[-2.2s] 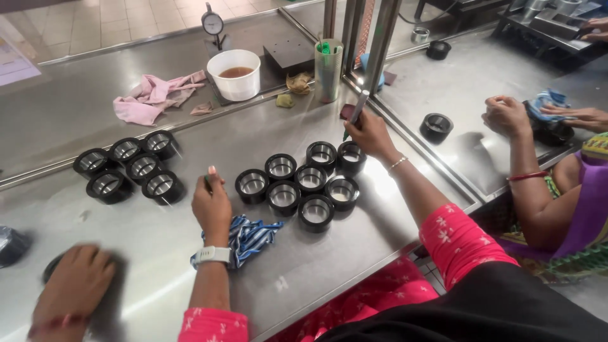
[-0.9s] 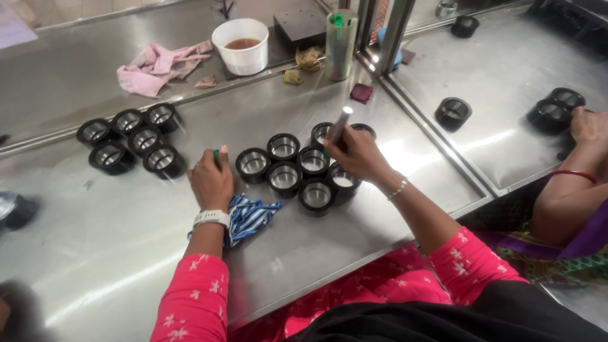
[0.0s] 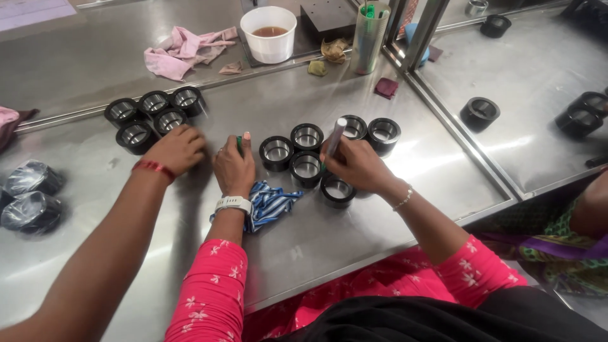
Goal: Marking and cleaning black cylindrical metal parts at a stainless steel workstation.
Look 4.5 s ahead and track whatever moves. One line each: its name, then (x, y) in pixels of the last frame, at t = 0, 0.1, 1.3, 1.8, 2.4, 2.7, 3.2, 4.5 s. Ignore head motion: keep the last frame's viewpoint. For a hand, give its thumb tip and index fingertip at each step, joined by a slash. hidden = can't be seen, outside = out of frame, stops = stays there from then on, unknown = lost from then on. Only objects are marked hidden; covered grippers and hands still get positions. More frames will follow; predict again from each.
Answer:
silver marker with green tip: (333, 143) (333, 148) (414, 217) (417, 247) (411, 243) (411, 242) (425, 192) (404, 124)
green marker cap: (239, 143) (239, 143) (340, 245) (345, 256) (359, 276) (364, 285) (370, 229) (386, 105)
left hand: (248, 132)/(243, 149) (249, 132)/(244, 150) (380, 256)/(358, 243) (378, 251)/(357, 241) (368, 218)/(359, 227) (362, 211)/(363, 239) (353, 194)/(366, 204) (339, 215)/(340, 210)
right hand: (324, 156)/(326, 152) (325, 162)/(328, 158) (404, 235)/(397, 226) (393, 242)/(389, 233) (375, 220)/(369, 216) (371, 213)/(366, 213) (398, 171)/(392, 167) (557, 140)/(593, 138)

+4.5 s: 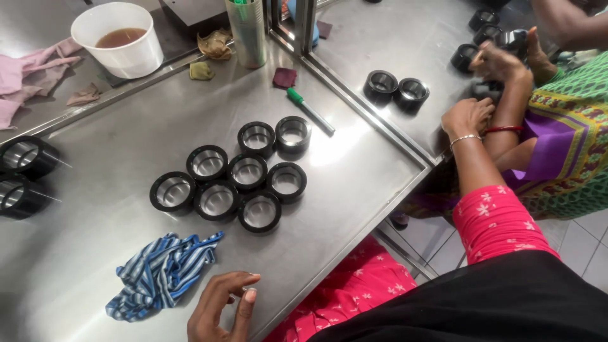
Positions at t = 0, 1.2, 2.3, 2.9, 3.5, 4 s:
black marker: hidden (266, 292) (274, 232) (275, 230) (300, 227) (336, 229)
black marker cap: hidden (265, 318) outside outside (237, 328) (248, 314)
black cylindrical metal part: (259, 212) (259, 212) (259, 212) (259, 212) (259, 212) (253, 238)
left hand: (253, 288)/(254, 279) outside outside outside outside (273, 273)/(215, 217)
right hand: (451, 113)/(479, 104) (264, 322)/(258, 306) (247, 232)/(256, 225) (247, 232)/(257, 226) (271, 222)/(276, 215) (314, 222)/(320, 213)

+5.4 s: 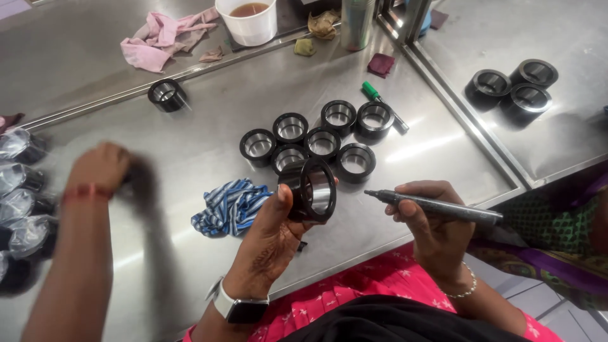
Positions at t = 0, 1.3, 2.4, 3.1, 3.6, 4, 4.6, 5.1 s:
black marker: (435, 206) (434, 196) (396, 219) (588, 148) stops
black marker cap: (301, 246) (300, 249) (354, 232) (566, 152) stops
small maroon cloth: (381, 65) (381, 65) (381, 65) (381, 65) (381, 65) (385, 60) (373, 95) (294, 148)
black cylindrical metal part: (257, 147) (257, 147) (257, 147) (257, 147) (257, 147) (257, 147) (261, 146) (268, 156)
left hand: (282, 185)/(315, 178) (321, 259)/(302, 220) (354, 236)/(358, 228) (316, 331)/(317, 279) (269, 290)/(267, 261) unknown
right hand: (408, 203)/(409, 190) (419, 196)/(411, 195) (375, 228)/(371, 226) (487, 154)/(492, 138) (385, 83)/(384, 79) (381, 70)/(382, 62) (387, 89)/(379, 94) (294, 144)/(298, 128)

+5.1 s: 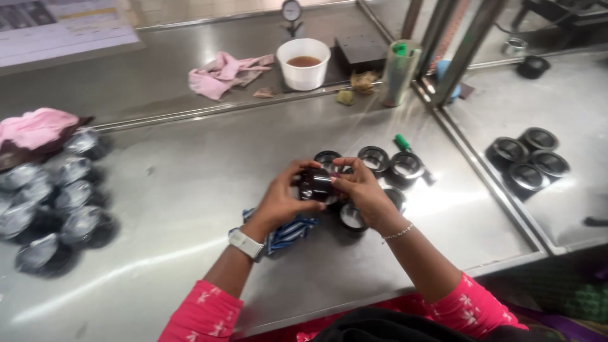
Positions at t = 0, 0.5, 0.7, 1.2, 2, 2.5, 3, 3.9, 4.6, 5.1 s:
small maroon cloth: (332, 183) (311, 193) (301, 187) (294, 173) (309, 66) (305, 63) (290, 64) (368, 155) (306, 150) (292, 144)
black cylindrical metal part: (314, 185) (298, 199) (291, 187) (278, 175) (165, 212) (143, 212) stops
black cylindrical metal part: (328, 161) (328, 161) (328, 161) (328, 161) (328, 161) (328, 161) (328, 161) (320, 168) (295, 154) (261, 152)
left hand: (321, 204)/(313, 166) (282, 169)/(291, 173) (294, 180)/(292, 167) (287, 170)/(282, 157) (187, 217)/(163, 187) (247, 245)/(256, 239) unknown
right hand: (337, 178)/(340, 165) (312, 183)/(312, 167) (306, 178)/(310, 163) (291, 161)/(292, 147) (312, 65)/(313, 63) (302, 55)/(306, 57) (294, 72)/(294, 62) (384, 154)/(380, 144) (310, 138)/(313, 123) (302, 137)/(301, 119)

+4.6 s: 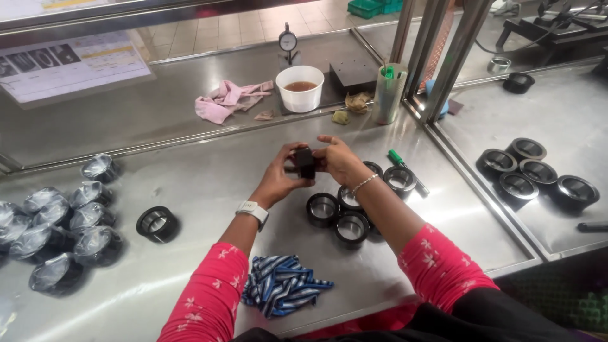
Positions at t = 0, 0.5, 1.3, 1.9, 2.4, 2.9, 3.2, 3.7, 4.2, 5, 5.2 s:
small maroon cloth: (314, 161) (301, 156) (355, 154) (337, 163) (376, 167) (361, 157) (338, 149) (342, 162) (346, 179) (348, 157) (339, 154)
black cylindrical metal part: (304, 162) (273, 161) (235, 171) stops
black cylindrical metal part: (349, 198) (349, 198) (349, 198) (349, 198) (349, 198) (349, 198) (349, 198) (349, 198) (345, 181) (340, 153) (330, 152)
black cylindrical metal part: (371, 172) (371, 172) (323, 155) (338, 150) (287, 152) (275, 148) stops
black cylindrical metal part: (399, 181) (399, 181) (399, 181) (399, 181) (399, 181) (323, 151) (335, 148) (324, 148) (282, 171) (241, 203) (241, 203)
left hand: (318, 180)/(307, 142) (274, 146)/(277, 158) (328, 175)/(322, 148) (331, 152)/(325, 165) (293, 168)/(269, 154) (332, 171)/(324, 148) (341, 146)/(339, 144) (323, 134)/(325, 144) (300, 180)/(293, 161) (345, 157)/(341, 142) (343, 168)/(331, 136)
right hand: (318, 150)/(320, 137) (310, 149)/(309, 133) (362, 150)/(364, 144) (337, 154)/(340, 145) (387, 168)/(386, 167) (368, 154)/(371, 145) (344, 143)/(350, 133) (331, 144)/(334, 127) (358, 178)/(347, 180) (351, 156)/(355, 143) (342, 152)/(345, 137)

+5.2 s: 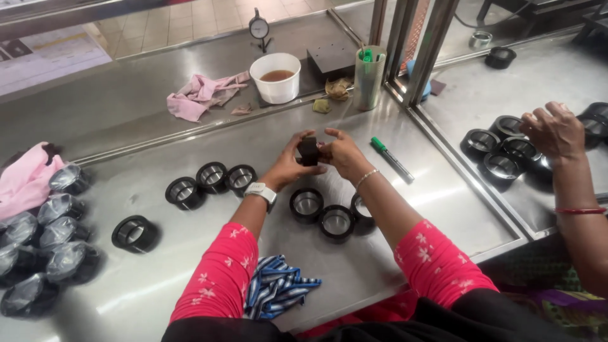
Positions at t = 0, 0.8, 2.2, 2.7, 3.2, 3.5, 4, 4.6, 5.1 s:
small maroon cloth: (320, 150) (293, 215) (318, 156) (361, 213) (360, 148) (328, 152) (340, 154) (348, 177) (328, 219)
black cylindrical metal part: (307, 204) (307, 204) (313, 161) (273, 163) (262, 171) stops
black cylindrical metal part: (308, 151) (253, 164) (233, 179) stops
black cylindrical metal part: (336, 223) (336, 223) (336, 223) (336, 223) (336, 223) (336, 223) (336, 223) (336, 223) (323, 207)
black cylindrical metal part: (362, 208) (362, 208) (362, 208) (362, 208) (325, 164) (328, 159) (332, 152) (300, 159) (290, 159)
left hand: (323, 166)/(309, 133) (271, 179)/(257, 154) (306, 135)/(316, 153) (292, 177)/(280, 156) (331, 181)/(324, 149) (332, 156)/(324, 155) (332, 141)/(324, 140) (313, 167)/(302, 147) (327, 227)/(331, 189)
right hand: (323, 147)/(325, 131) (307, 205)/(303, 207) (318, 151)/(318, 129) (375, 205)/(365, 200) (368, 143)/(368, 129) (337, 151)/(338, 135) (338, 145)/(343, 129) (364, 170)/(360, 152) (342, 210)/(323, 198)

